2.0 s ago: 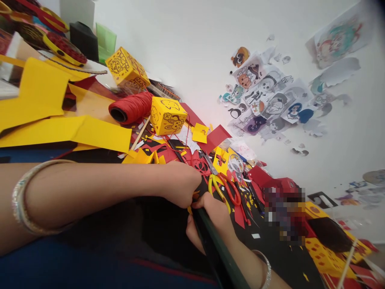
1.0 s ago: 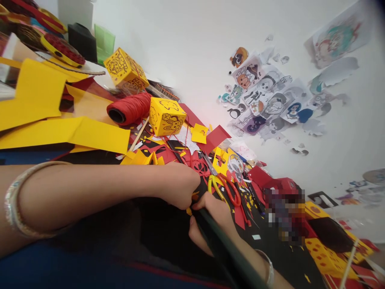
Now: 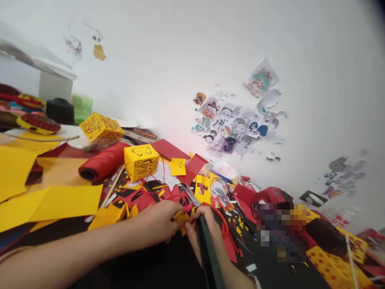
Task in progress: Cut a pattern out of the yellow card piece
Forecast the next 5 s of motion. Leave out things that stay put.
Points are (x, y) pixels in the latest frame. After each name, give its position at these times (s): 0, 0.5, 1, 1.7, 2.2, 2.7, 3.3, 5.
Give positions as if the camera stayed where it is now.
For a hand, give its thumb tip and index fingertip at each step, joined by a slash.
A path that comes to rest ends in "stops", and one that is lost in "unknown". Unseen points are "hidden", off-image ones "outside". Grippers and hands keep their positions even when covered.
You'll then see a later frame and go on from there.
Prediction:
dark green utility knife: (207, 252) (214, 240) (208, 245) (215, 241) (222, 246) (216, 253) (213, 250) (224, 246)
small yellow card piece: (182, 220) (188, 210) (193, 214) (192, 206) (191, 209) (189, 212) (190, 206) (187, 200)
left hand: (182, 221)/(179, 231) (188, 213)/(190, 213) (189, 217)/(194, 219) (192, 206)/(184, 214) (198, 212)/(188, 217) (194, 215)/(188, 218) (196, 211)/(186, 217) (189, 204)/(183, 213)
right hand: (190, 224)/(195, 222) (194, 220)/(199, 216) (195, 223)/(194, 220) (197, 217)/(203, 213) (199, 218)/(207, 212) (196, 221)/(202, 215) (196, 219)/(205, 216) (203, 206)/(211, 204)

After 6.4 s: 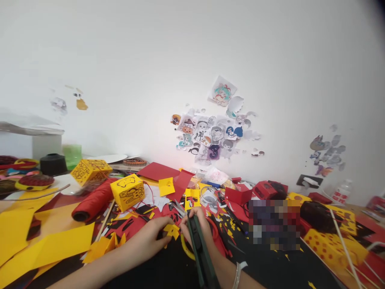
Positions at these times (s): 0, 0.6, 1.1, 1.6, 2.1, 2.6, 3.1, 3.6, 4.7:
dark green utility knife: (201, 250) (205, 251) (193, 287) outside outside (185, 287) outside outside outside
small yellow card piece: (171, 232) (156, 274) (162, 272) (163, 273) (165, 274) (163, 275) (163, 279) stops
left hand: (169, 237)/(174, 233) (157, 271)/(165, 267) (154, 274)/(164, 270) (157, 275)/(166, 270) (156, 282)/(166, 270) (155, 279)/(170, 270) (159, 278)/(169, 273) (157, 277)/(167, 273) (155, 277)/(166, 275)
right hand: (178, 224)/(189, 218) (172, 277)/(174, 275) (175, 288)/(164, 284) outside/(165, 286) outside (173, 288)/outside unknown

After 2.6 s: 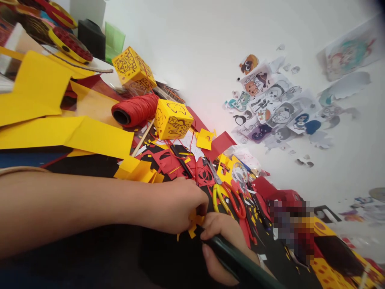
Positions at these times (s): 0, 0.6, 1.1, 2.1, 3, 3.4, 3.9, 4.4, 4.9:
dark green utility knife: (239, 263) (237, 266) (235, 268) (243, 270) (231, 261) (220, 267) (214, 271) (224, 266) (232, 247)
small yellow card piece: (194, 222) (193, 225) (194, 224) (192, 224) (189, 229) (189, 228) (190, 228) (188, 227) (191, 225)
left hand: (186, 221)/(202, 222) (190, 222)/(200, 223) (189, 221)/(199, 223) (188, 220)/(197, 223) (184, 215)/(188, 219) (183, 215)/(187, 219) (183, 219)/(187, 220) (184, 217)/(187, 220) (192, 211)/(191, 216)

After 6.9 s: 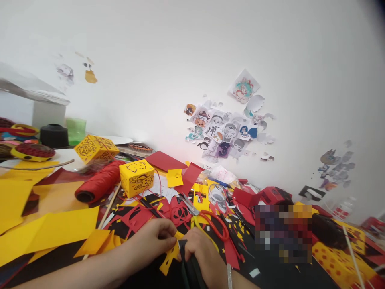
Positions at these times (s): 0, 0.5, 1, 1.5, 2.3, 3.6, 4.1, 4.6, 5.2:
dark green utility knife: (191, 268) (193, 265) (191, 264) (209, 251) (223, 224) (233, 255) (208, 266) (228, 262) (209, 281)
small yellow card piece: (172, 252) (172, 249) (170, 247) (168, 233) (174, 243) (169, 247) (172, 247) (174, 249) (173, 265)
left hand: (180, 243)/(175, 242) (182, 240)/(176, 240) (179, 247)/(178, 241) (174, 235)/(174, 227) (169, 239)/(182, 218) (156, 243)/(176, 241) (169, 237)/(180, 240) (170, 250)/(181, 249) (170, 273)/(181, 266)
right hand: (187, 252)/(186, 266) (188, 248)/(187, 257) (184, 248)/(186, 255) (199, 216)/(203, 221) (189, 225)/(190, 225) (193, 258)/(188, 248) (181, 271)/(172, 257) (193, 259)/(191, 251) (187, 281)/(183, 273)

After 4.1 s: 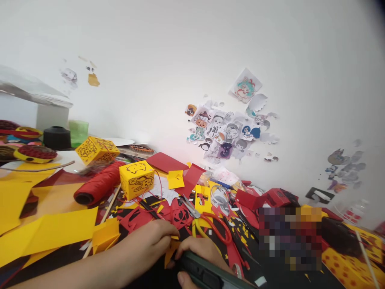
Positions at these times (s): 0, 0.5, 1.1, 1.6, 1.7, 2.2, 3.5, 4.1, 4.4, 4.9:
dark green utility knife: (211, 273) (232, 269) outside outside outside outside outside outside outside outside
small yellow card piece: (172, 251) (174, 254) (174, 271) (175, 272) (177, 266) (176, 266) (178, 267) (178, 270) (177, 271) (179, 267)
left hand: (170, 240)/(181, 244) (170, 255)/(182, 254) (170, 279)/(182, 273) (168, 270)/(183, 271) (168, 268)/(183, 268) (169, 268)/(180, 270) (171, 270)/(183, 268) (169, 270)/(183, 268) (170, 270)/(182, 270) (172, 266)/(184, 264)
right hand: (181, 278)/(172, 263) (194, 265)/(193, 256) outside/(184, 280) outside (180, 288)/outside outside outside (187, 286)/outside (186, 286)/outside (189, 283)/outside

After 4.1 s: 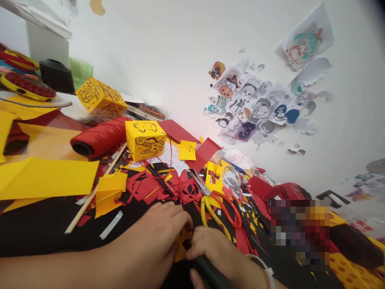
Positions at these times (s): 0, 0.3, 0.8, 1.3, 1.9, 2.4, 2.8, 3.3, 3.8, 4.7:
dark green utility knife: (209, 274) (206, 279) (211, 275) (205, 269) (205, 275) (197, 286) (211, 274) (210, 269) (205, 255) (237, 240)
small yellow card piece: (182, 244) (181, 245) (183, 241) (182, 241) (184, 239) (185, 241) (184, 239) (184, 238) (181, 232) (182, 222)
left hand: (172, 242)/(187, 243) (174, 242)/(186, 245) (176, 239)/(190, 239) (179, 237)/(191, 243) (176, 235)/(182, 239) (180, 234)/(183, 238) (180, 232)/(182, 240) (180, 227)/(182, 239) (176, 221)/(188, 227) (184, 210)/(184, 221)
right hand: (193, 266)/(187, 267) (190, 264)/(185, 272) (195, 263)/(191, 272) (194, 264)/(191, 259) (197, 266)/(190, 263) (196, 270)/(189, 278) (195, 266)/(187, 262) (195, 265)/(189, 253) (194, 246)/(192, 240) (223, 195)/(227, 198)

